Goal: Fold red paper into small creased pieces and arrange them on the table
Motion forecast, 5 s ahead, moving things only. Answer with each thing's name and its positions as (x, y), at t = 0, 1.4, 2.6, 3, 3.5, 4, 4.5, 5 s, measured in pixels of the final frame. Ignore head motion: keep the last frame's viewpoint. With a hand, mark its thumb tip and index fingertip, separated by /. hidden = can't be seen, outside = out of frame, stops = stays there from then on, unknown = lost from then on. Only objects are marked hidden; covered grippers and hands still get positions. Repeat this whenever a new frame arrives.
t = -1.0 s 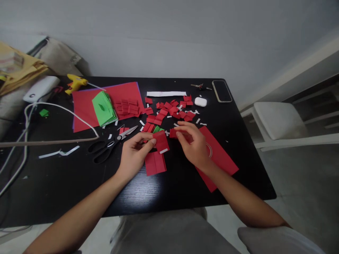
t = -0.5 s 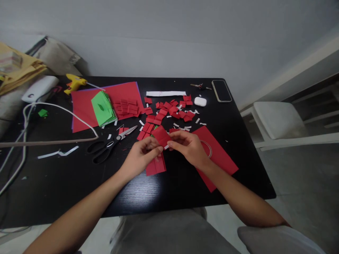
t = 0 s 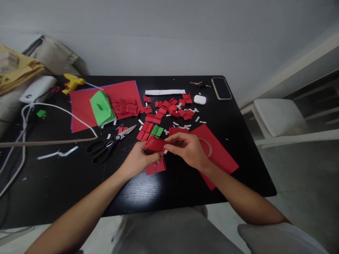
small white tape backing strip: (166, 151) (165, 146) (162, 141) (160, 141) (162, 143) hidden hidden hidden
left hand: (165, 156)/(162, 156) (167, 151)/(164, 149) (161, 149)/(157, 151) (160, 149)/(158, 152) (160, 151)/(158, 154) (160, 153)/(154, 158) (160, 154)/(156, 158) (160, 154)/(157, 157)
right hand: (163, 147)/(164, 142) (165, 143)/(166, 142) (165, 148)/(159, 146) (164, 147)/(161, 146) (165, 147)/(162, 148) stops

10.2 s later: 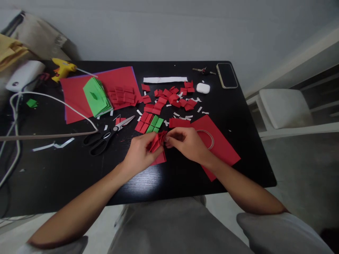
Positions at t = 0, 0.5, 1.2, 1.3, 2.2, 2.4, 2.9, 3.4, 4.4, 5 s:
pleated red paper piece: (158, 141) (159, 141) (159, 141) (159, 141) (155, 137) (155, 138) (156, 138) (155, 138) (152, 134) (152, 135)
small white tape backing strip: hidden hidden hidden hidden (163, 134) (163, 133) (164, 134) (164, 135) (176, 121) hidden
left hand: (161, 144)/(155, 149) (161, 145)/(155, 150) (161, 145)/(154, 150) (161, 145)/(154, 150) (160, 141)/(160, 142) (160, 141)/(159, 143) (161, 142)/(159, 144) (161, 143)/(159, 146) (158, 142)/(154, 146) (158, 145)/(158, 147)
right hand: (164, 138)/(164, 139) (167, 139)/(165, 141) (166, 141)/(166, 144) (166, 141)/(166, 144) (168, 138)/(165, 139) (166, 139)/(164, 140) (168, 139)/(165, 141) (168, 140)/(166, 142) (181, 123)/(180, 126) (170, 128)/(167, 126)

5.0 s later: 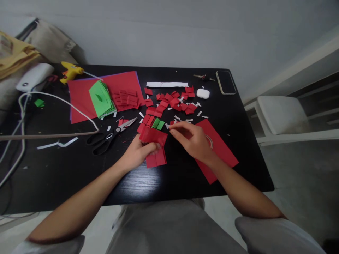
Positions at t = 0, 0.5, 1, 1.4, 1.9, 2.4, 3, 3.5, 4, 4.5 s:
pleated red paper piece: (154, 136) (156, 136) (155, 135) (157, 134) (159, 127) (156, 142) (129, 154) (138, 138) (160, 111) (159, 110)
folded red paper square: (156, 157) (156, 157) (156, 157) (156, 157) (156, 157) (156, 157) (155, 157) (162, 144) (199, 113) (191, 112)
left hand: (159, 146)/(159, 148) (167, 149)/(167, 143) (169, 147)/(166, 142) (166, 142)/(164, 148) (157, 134)/(157, 133) (156, 135)/(151, 138) (131, 149)/(128, 143) (136, 134)/(137, 131) (166, 107)/(157, 109) (159, 108)/(153, 112)
right hand: (171, 131)/(168, 128) (167, 136)/(169, 135) (167, 138)/(168, 136) (169, 134)/(171, 133) (172, 130)/(174, 128) (169, 138)/(167, 139) (155, 162)/(155, 147) (160, 142)/(167, 131) (171, 115)/(179, 100) (167, 113)/(178, 102)

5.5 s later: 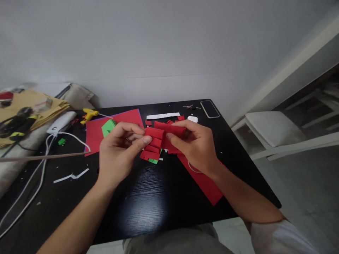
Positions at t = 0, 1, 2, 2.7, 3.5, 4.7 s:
pleated red paper piece: (153, 140) (155, 140) (152, 140) (144, 135) (134, 128) (133, 124)
folded red paper square: (173, 137) (173, 140) (172, 138) (172, 130) (171, 127) (160, 162)
left hand: (151, 138)/(142, 134) (152, 136)/(140, 138) (150, 135)/(138, 136) (143, 129)/(133, 128) (131, 123)/(128, 122) (131, 119)/(122, 118)
right hand: (166, 135)/(167, 130) (165, 141)/(161, 135) (166, 135)/(166, 130) (172, 126)/(176, 117) (176, 124)/(176, 117) (165, 161)/(154, 160)

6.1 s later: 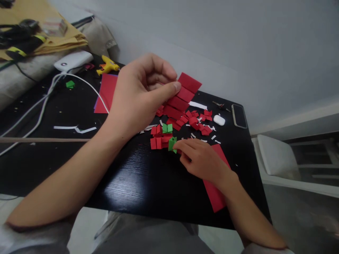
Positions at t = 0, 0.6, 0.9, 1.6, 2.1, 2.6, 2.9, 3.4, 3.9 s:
pleated red paper piece: (182, 95) (181, 95) (181, 97) (187, 114) (193, 127) stops
folded red paper square: hidden (185, 152) (177, 157) (194, 134) (207, 134) stops
left hand: (178, 89)/(178, 80) (177, 88)/(176, 79) (178, 90)/(179, 81) (188, 105)/(181, 98) (197, 122)/(186, 114) (196, 120)/(185, 112) (194, 121)/(184, 112) stops
right hand: (185, 151)/(173, 150) (186, 150)/(178, 137) (179, 156)/(166, 143) (192, 131)/(194, 121) (200, 128)/(204, 119) stops

